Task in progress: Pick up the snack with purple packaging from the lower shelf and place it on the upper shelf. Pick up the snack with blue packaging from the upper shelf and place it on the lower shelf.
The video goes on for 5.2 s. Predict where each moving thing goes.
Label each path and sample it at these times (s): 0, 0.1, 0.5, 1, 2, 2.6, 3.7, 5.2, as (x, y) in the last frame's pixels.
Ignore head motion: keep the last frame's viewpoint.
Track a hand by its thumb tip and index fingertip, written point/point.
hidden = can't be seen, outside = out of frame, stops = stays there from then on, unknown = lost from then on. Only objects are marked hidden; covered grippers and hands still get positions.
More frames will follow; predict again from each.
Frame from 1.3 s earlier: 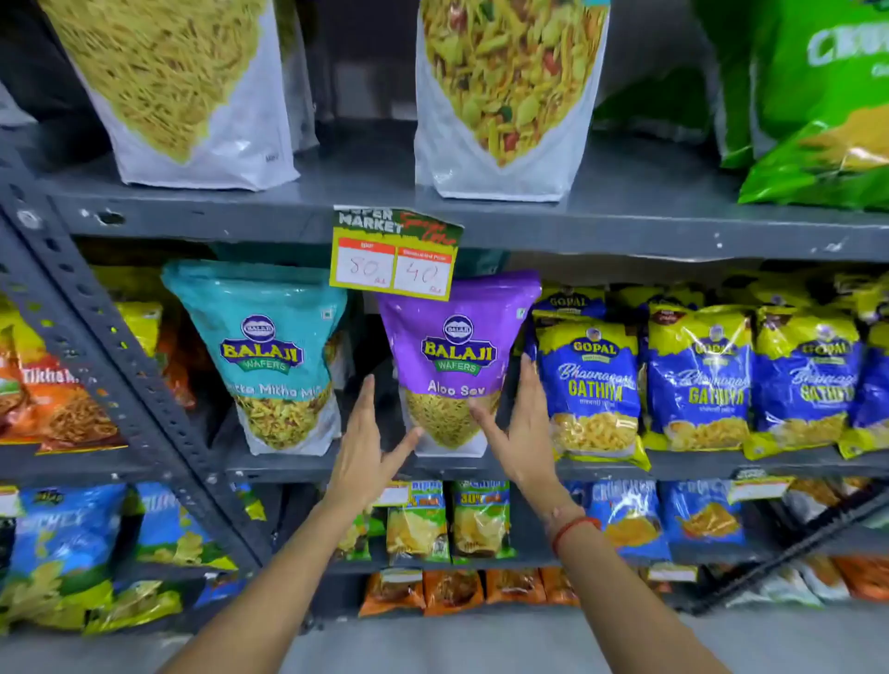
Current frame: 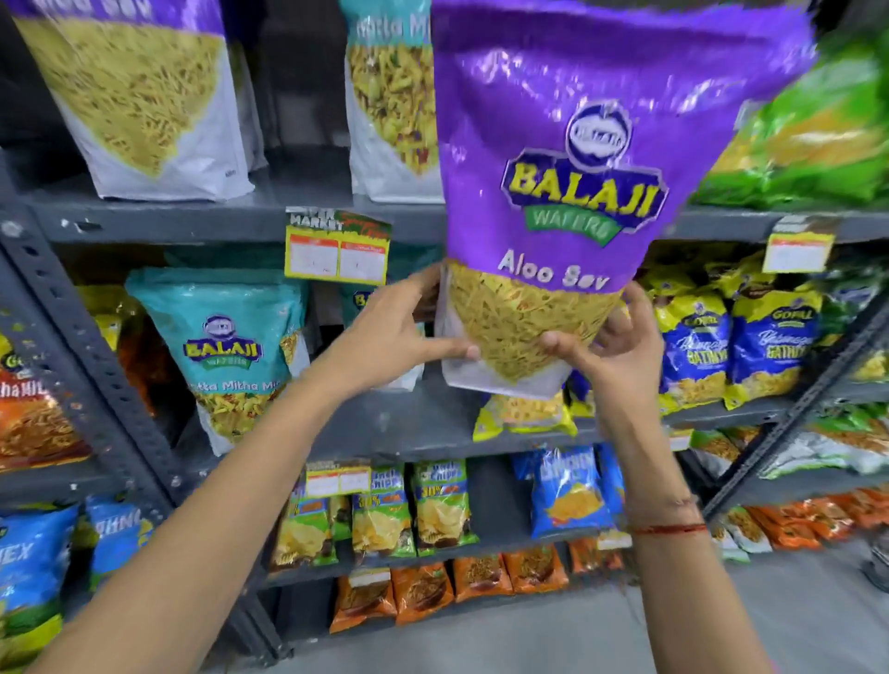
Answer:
purple Balaji Aloo Sev pouch: (569, 202) (604, 123) (618, 16) (603, 67) (612, 93) stops
teal Balaji Khatta Mitha pouch: (393, 83) (393, 83) (393, 83) (393, 83) (406, 13) outside (435, 347) (393, 353)
left hand: (485, 357)/(473, 285) (517, 297)/(496, 236) (573, 153)/(540, 113) (576, 141)/(534, 91) (386, 162)/(362, 99) (363, 181)/(308, 79) (395, 418)/(374, 353) (372, 412)/(349, 385)
right hand: (537, 345)/(588, 282) (576, 272)/(631, 214) (635, 100)/(671, 67) (622, 109)/(681, 77) (413, 161)/(465, 103) (394, 185)/(459, 88) (419, 429)/(454, 380) (398, 402)/(430, 365)

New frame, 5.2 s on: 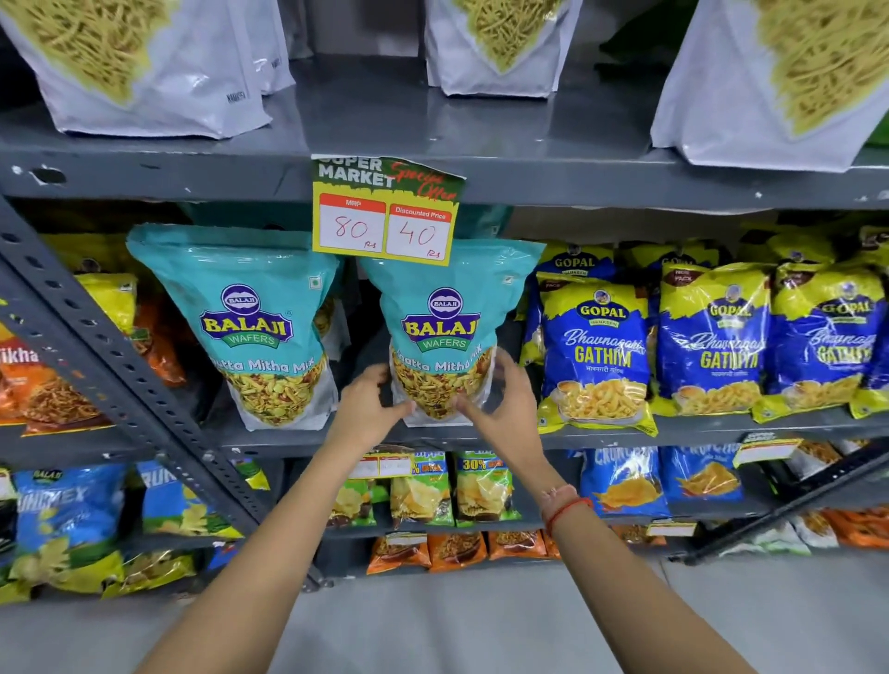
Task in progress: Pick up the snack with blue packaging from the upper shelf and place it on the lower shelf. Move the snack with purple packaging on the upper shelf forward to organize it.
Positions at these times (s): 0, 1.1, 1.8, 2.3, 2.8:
purple Balaji Aloo Sev pouch: (785, 63) outside outside outside outside
left hand: (417, 404)/(392, 367) (754, 144)/(700, 5) (517, 125)/outside (487, 145)/(458, 20) (501, 125)/(449, 3)
right hand: (449, 398)/(489, 352) (840, 91)/outside (547, 59)/outside (535, 141)/outside (543, 131)/outside

